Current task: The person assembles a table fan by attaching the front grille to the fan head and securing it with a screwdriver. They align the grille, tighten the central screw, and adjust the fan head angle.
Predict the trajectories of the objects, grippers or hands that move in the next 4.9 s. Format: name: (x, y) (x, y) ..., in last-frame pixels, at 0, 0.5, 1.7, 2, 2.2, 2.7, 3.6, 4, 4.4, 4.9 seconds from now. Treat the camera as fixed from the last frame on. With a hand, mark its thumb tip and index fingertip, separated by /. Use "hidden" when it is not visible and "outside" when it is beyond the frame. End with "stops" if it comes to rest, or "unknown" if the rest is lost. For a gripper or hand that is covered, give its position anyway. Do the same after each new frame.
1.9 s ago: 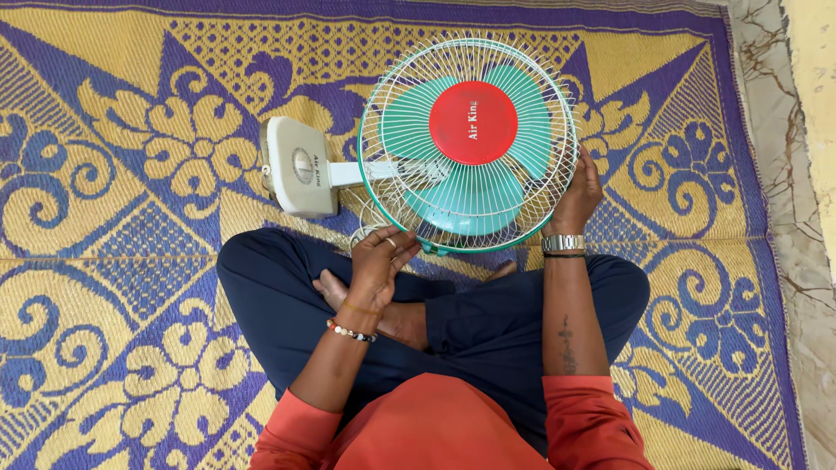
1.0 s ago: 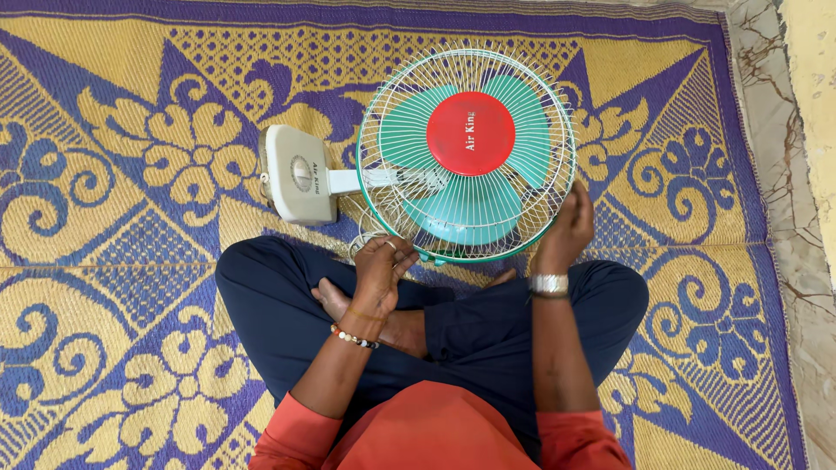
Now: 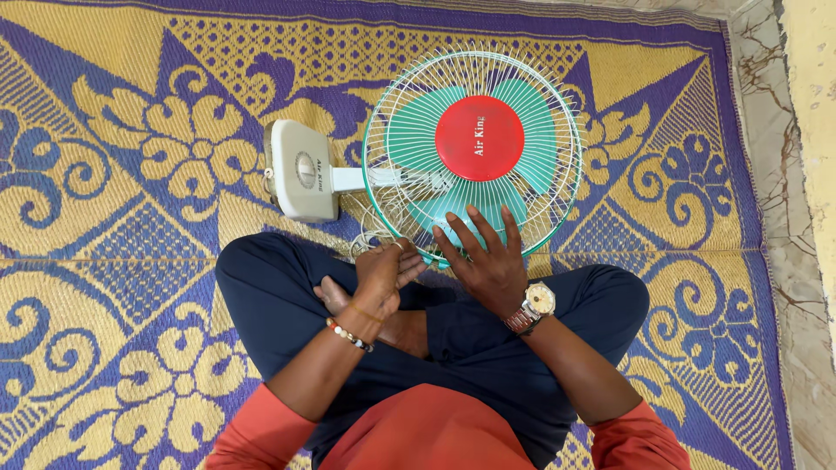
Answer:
left hand: (404, 241)/(411, 248) (410, 243)/(414, 250) (415, 252)/(419, 255) (421, 251)/(417, 254) (419, 250)/(417, 250) (376, 230)/(391, 219) (366, 186)/(367, 168) (426, 244)/(415, 239) (430, 252)/(436, 252) (435, 252)/(445, 254)
right hand: (450, 248)/(436, 228) (442, 251)/(432, 228) (443, 253)/(433, 229) (441, 257)/(434, 230) (442, 259)/(434, 231) (449, 258)/(437, 231) (442, 273)/(441, 231) (550, 192)/(596, 151) (573, 157)/(590, 135) (570, 156)/(590, 138)

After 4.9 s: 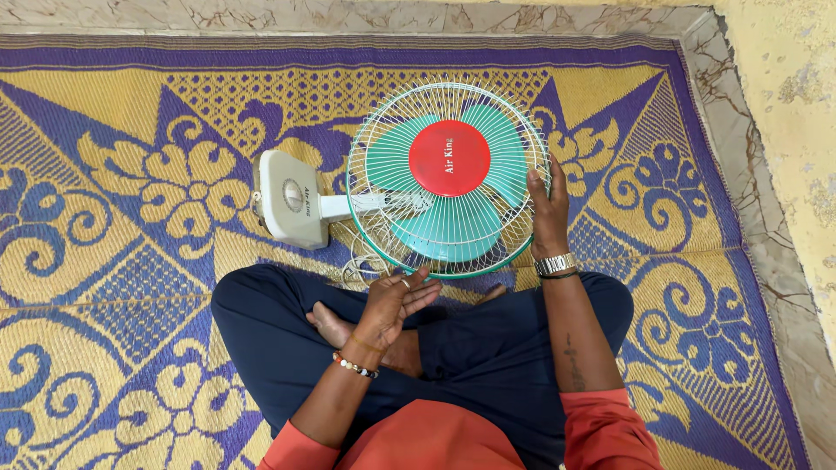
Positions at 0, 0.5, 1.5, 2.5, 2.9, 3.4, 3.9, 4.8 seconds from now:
left hand: (419, 273)/(429, 274) (431, 274)/(439, 277) (403, 272)/(407, 274) (418, 282)/(407, 273) (390, 274)/(392, 265) (344, 194)/(351, 190) (336, 191)/(347, 181) (357, 164)/(370, 170)
right hand: (531, 172)/(550, 155) (530, 174)/(551, 157) (532, 176)/(550, 158) (531, 175)/(549, 157) (531, 177)/(550, 157) (545, 171)/(558, 156) (553, 180)/(541, 166) (542, 168)/(542, 154)

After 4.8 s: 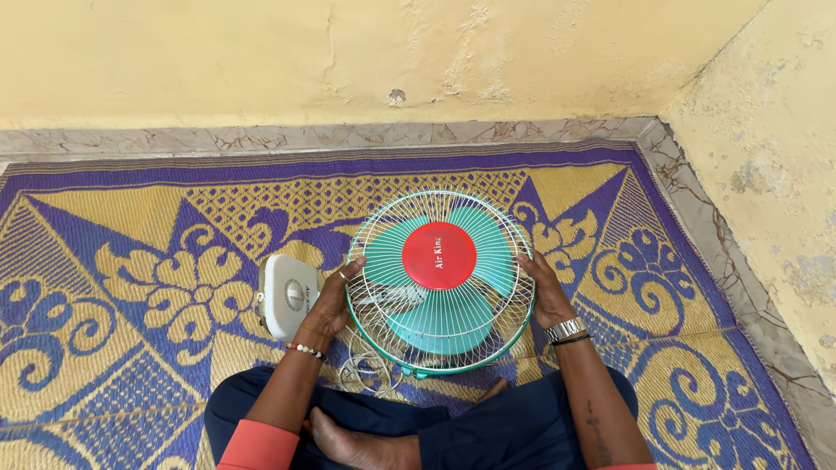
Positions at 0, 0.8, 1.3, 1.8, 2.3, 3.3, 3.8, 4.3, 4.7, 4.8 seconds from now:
teal and white table fan: (417, 279) (406, 236) stops
green-handled screwdriver: hidden (443, 387) (443, 387) (443, 387) (483, 348) (485, 346) (484, 342) (476, 342) stops
left hand: (360, 260)/(372, 265) (347, 217)/(357, 223) (396, 321)/(403, 318) (396, 313)/(399, 310) (387, 314)/(396, 311) (386, 324)/(397, 324) (391, 326)/(401, 321) (394, 319)/(400, 317) stops
right hand: (520, 256)/(522, 245) (510, 215)/(509, 208) (505, 203)/(510, 200) (470, 339)/(463, 325) (483, 345)/(499, 315) (505, 337)/(533, 325) (512, 338)/(537, 330) (502, 340)/(526, 333) stops

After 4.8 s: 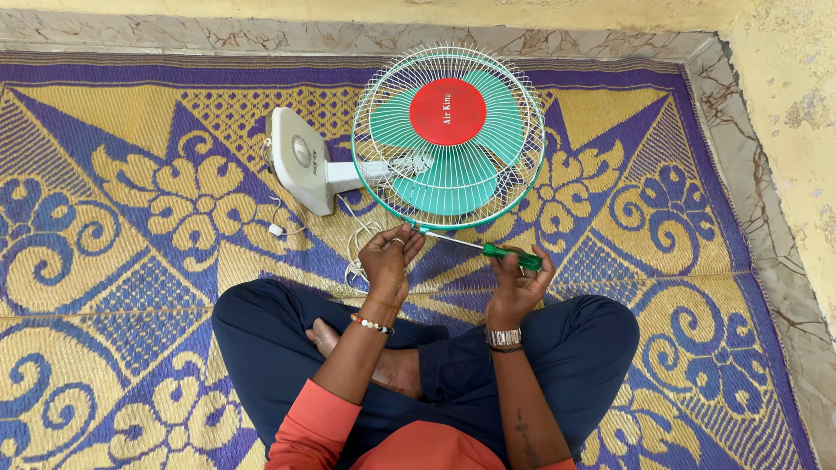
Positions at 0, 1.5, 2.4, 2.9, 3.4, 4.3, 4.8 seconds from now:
right hand: (510, 256)/(534, 246) (525, 254)/(527, 235) (516, 257)/(520, 253) (518, 261)/(516, 253) (519, 260)/(518, 247) (513, 264)/(519, 247) (516, 258)/(517, 238)

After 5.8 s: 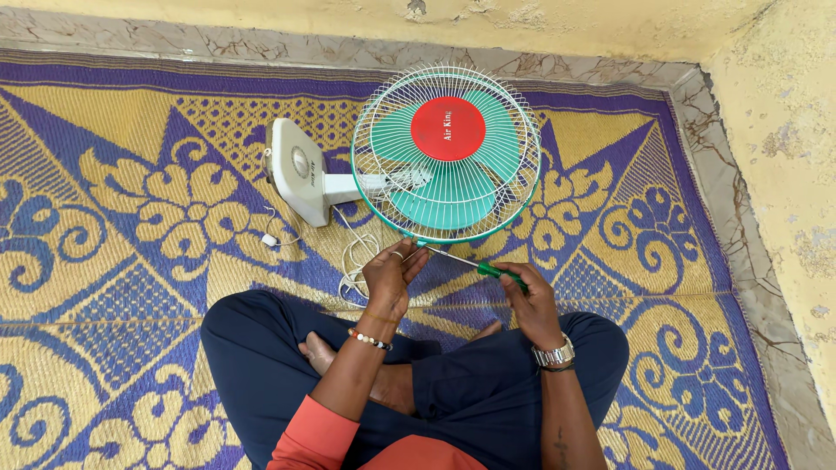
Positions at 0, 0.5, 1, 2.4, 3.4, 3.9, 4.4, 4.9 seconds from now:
right hand: (502, 279)/(496, 267) (506, 275)/(499, 264) (492, 280)/(502, 269) (488, 273)/(494, 273) (481, 277)/(494, 269) (484, 272)/(493, 264) (478, 282)/(486, 270) (483, 276)/(487, 268)

